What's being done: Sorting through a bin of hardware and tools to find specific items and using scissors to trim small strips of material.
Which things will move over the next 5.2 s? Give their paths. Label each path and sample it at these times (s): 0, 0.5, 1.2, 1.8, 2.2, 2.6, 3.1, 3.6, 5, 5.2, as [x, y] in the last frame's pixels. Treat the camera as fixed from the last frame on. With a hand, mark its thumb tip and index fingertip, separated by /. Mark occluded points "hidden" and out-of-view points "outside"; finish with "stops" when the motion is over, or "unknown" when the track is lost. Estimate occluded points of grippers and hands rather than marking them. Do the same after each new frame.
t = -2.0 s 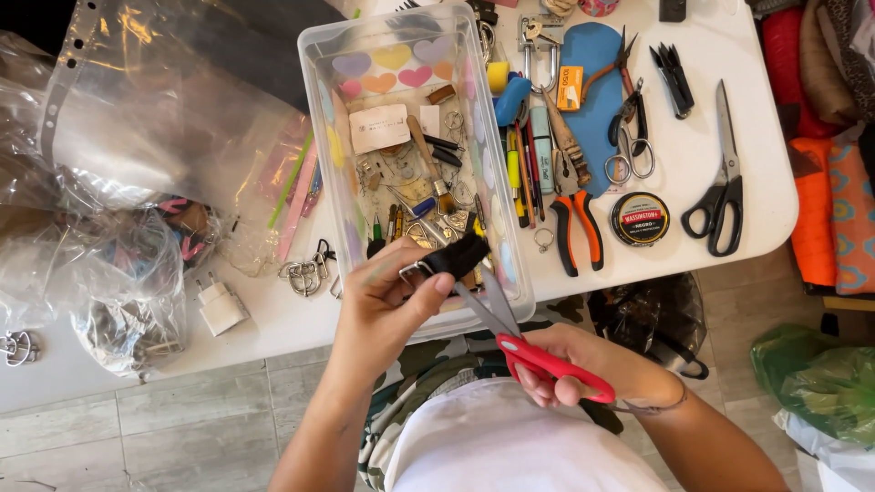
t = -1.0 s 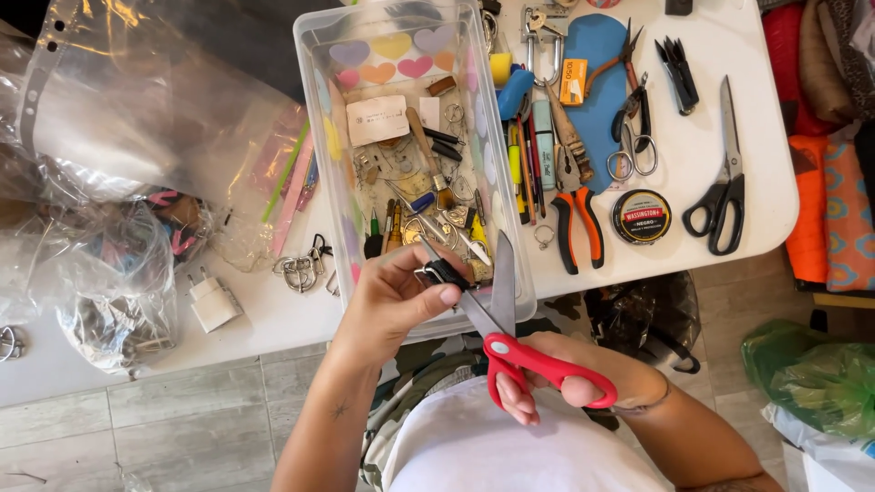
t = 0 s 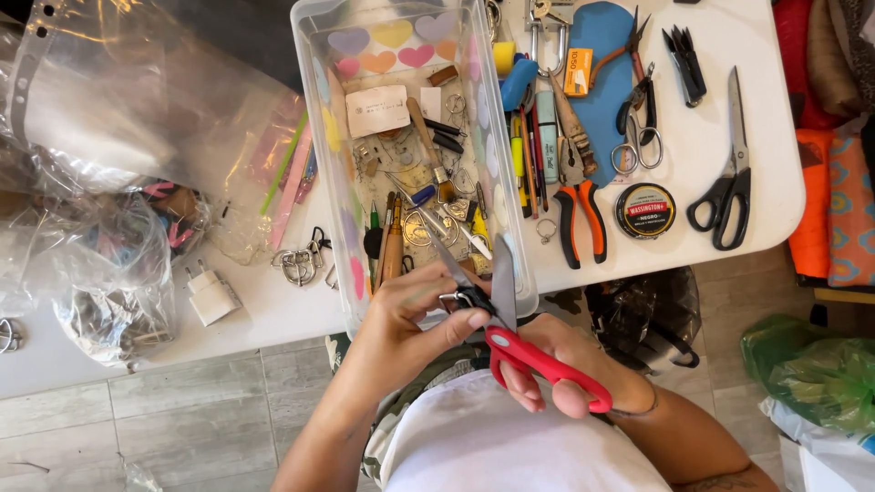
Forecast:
red-handled scissors: [506, 342] [506, 331] [510, 335] [532, 323] [649, 223] [711, 183] stops
silver metal buckle: [455, 301] [462, 294] [464, 305] [482, 305] [557, 303] [632, 273] [692, 302] [701, 318] [736, 357] [733, 356]
short black strap: [474, 298] [483, 292] [485, 302] [500, 301] [580, 303] [647, 280] [703, 313] [710, 333] [759, 368] [751, 367]
left hand: [484, 313]/[456, 327] [489, 309]/[460, 324] [489, 319]/[466, 335] [505, 317]/[503, 329] [590, 314]/[589, 328] [647, 291]/[648, 267] [671, 312]/[677, 279] [703, 322]/[715, 308] [717, 367]/[730, 337] [725, 351]/[729, 342]
right hand: [579, 400]/[530, 388] [575, 376]/[515, 381] [577, 384]/[531, 395] [595, 380]/[550, 385] [632, 275]/[668, 247] [698, 217]/[707, 220] [714, 316]/[712, 310] [720, 336]/[720, 341] [764, 358]/[769, 348] [754, 358]/[752, 347]

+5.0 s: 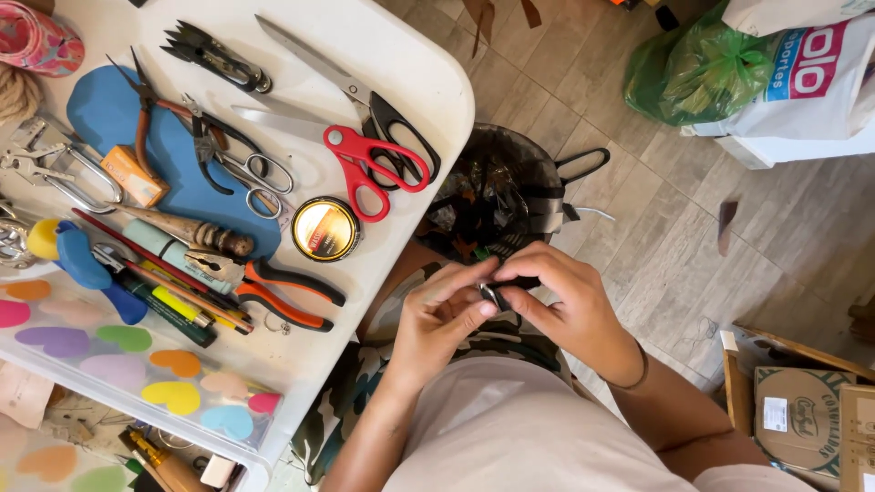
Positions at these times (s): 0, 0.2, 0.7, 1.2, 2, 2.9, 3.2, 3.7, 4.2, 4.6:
silver metal buckle: [489, 294] [485, 297] [492, 312] [470, 294] [475, 271] [407, 339] outside outside outside outside
short black strap: [514, 286] [505, 295] [514, 311] [486, 294] [500, 224] hidden hidden hidden hidden hidden
left hand: [492, 306]/[488, 262] [481, 294]/[484, 275] [482, 307]/[493, 305] [459, 285]/[463, 275] [467, 264]/[470, 252] [396, 361]/[388, 338] outside outside outside outside
right hand: [498, 289]/[496, 275] [493, 294]/[486, 284] [498, 294]/[487, 292] [479, 309]/[463, 288] [498, 219]/[492, 206] [403, 363]/[399, 337] outside outside outside outside

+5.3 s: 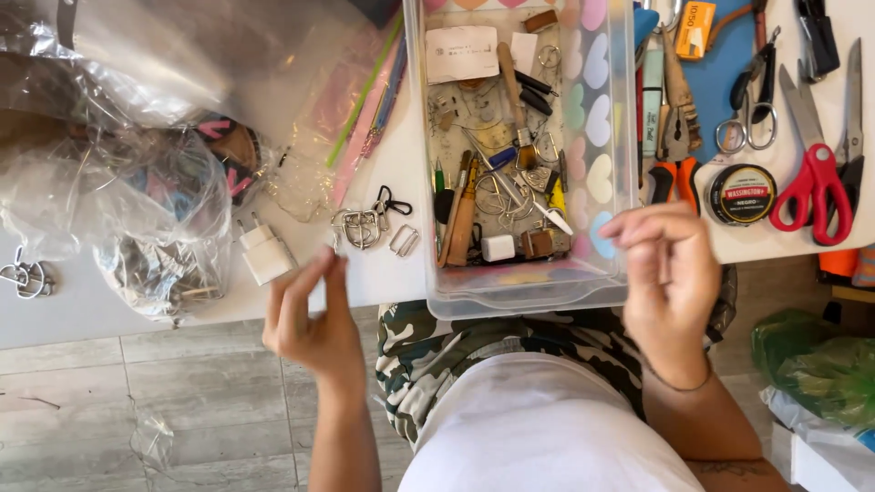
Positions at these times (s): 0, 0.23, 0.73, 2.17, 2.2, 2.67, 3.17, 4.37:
silver metal buckle: [335, 241] [345, 219] [345, 212] stops
left hand: [339, 254]/[325, 256] [351, 229]/[348, 223] [421, 281]/[418, 267] unknown
right hand: [645, 243]/[633, 239] [645, 222]/[636, 225] [570, 208]/[576, 175] [515, 167]/[508, 168] [514, 167]/[507, 166] [475, 206]/[474, 207] [492, 198]/[498, 209] [505, 176]/[485, 168]

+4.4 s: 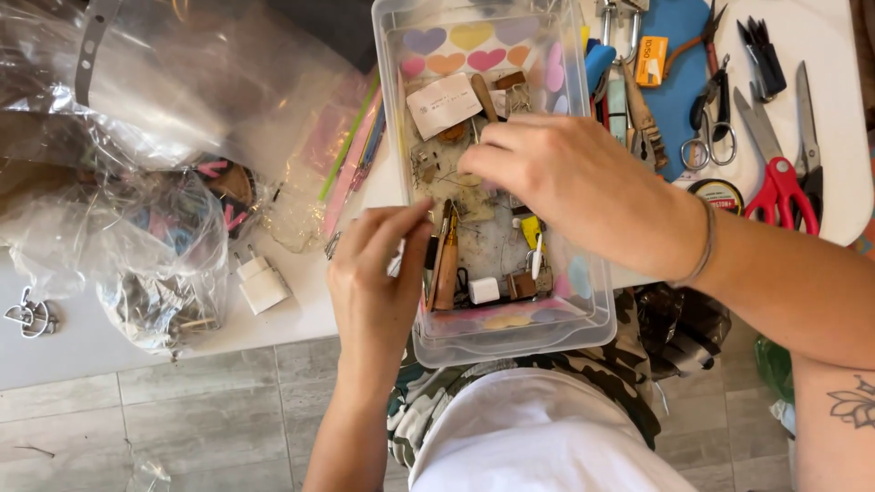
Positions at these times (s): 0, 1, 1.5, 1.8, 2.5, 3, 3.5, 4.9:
clear plastic bin with hearts: [489, 178] [489, 178] [487, 180] [468, 179] [474, 183] [477, 185] [477, 184] [486, 178]
bunch of wooden-handled tools: [444, 257] [443, 268] [585, 133] [714, 138] [628, 136] [617, 132] stops
translucent plastic sheet: hidden hidden [446, 183] [446, 183] [446, 183] [437, 188] [479, 198] [721, 127]
left hand: [427, 225]/[431, 204] [372, 256]/[363, 244] [409, 299]/[378, 261] [417, 285]/[366, 231] [419, 284]/[376, 241] [413, 290]/[384, 245] [417, 286]/[381, 243] [422, 262]/[410, 235]
right hand: [488, 205]/[469, 198] [453, 268]/[452, 268] [571, 160]/[583, 114] [702, 131]/[726, 126] [627, 142]/[612, 133] [526, 244]/[498, 232] [550, 203]/[511, 178] [735, 146]/[750, 112]

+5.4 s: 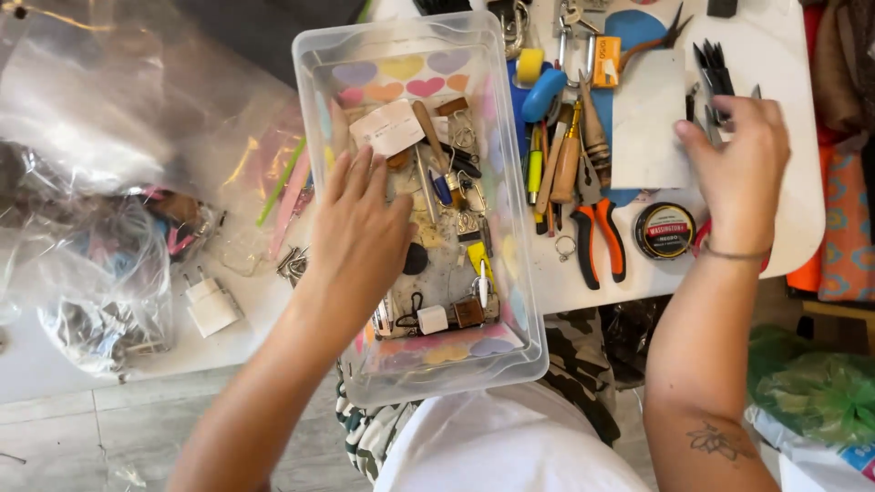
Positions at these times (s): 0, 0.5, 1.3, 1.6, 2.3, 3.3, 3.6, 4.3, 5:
white printed card: [387, 130] [392, 129] [639, 167] [639, 139] stops
brown leather tab with metal loop: [453, 107] [453, 107] [451, 107] [458, 146] [488, 312] [572, 321] [580, 311] [565, 315] [664, 319]
round brown leather piece: hidden hidden hidden [381, 152] [381, 152] [387, 150] [391, 142] [493, 301] [613, 281]
left hand: [413, 225]/[398, 203] [385, 160]/[395, 135] [406, 133]/[432, 123] [432, 118]/[439, 113] [487, 312]/[466, 297] [368, 148]/[370, 135] [382, 147]/[383, 145] [462, 311]/[477, 281] [413, 290]/[424, 261]
right hand: [683, 128]/[712, 100] [634, 184]/[649, 155] [672, 169]/[638, 149] [679, 187]/[630, 110] [500, 322]/[500, 281] [565, 333]/[589, 315] [577, 321]/[600, 307] [505, 303]/[518, 282] [625, 288]/[647, 289]

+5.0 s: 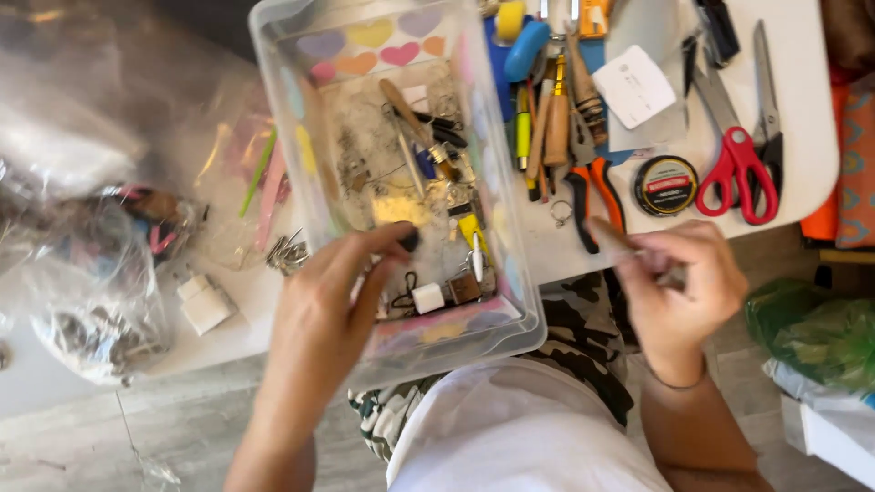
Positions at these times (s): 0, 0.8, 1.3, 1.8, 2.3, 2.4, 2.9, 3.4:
small metal ring: hidden hidden hidden [437, 148] [485, 160] [514, 155] [523, 213] [522, 198]
left hand: [397, 262]/[407, 230] [395, 149]/[397, 152] [453, 122]/[432, 103] [420, 157]/[429, 140] [460, 180]/[471, 173] [420, 153]/[426, 155] [459, 178]/[454, 151] [443, 161]/[434, 146]
right hand: [625, 244]/[648, 243] [687, 261]/[689, 250] [560, 323]/[565, 308] [438, 164]/[440, 137] [497, 138]/[493, 102] [519, 138]/[520, 104] [509, 189]/[515, 175] [513, 179]/[516, 169]

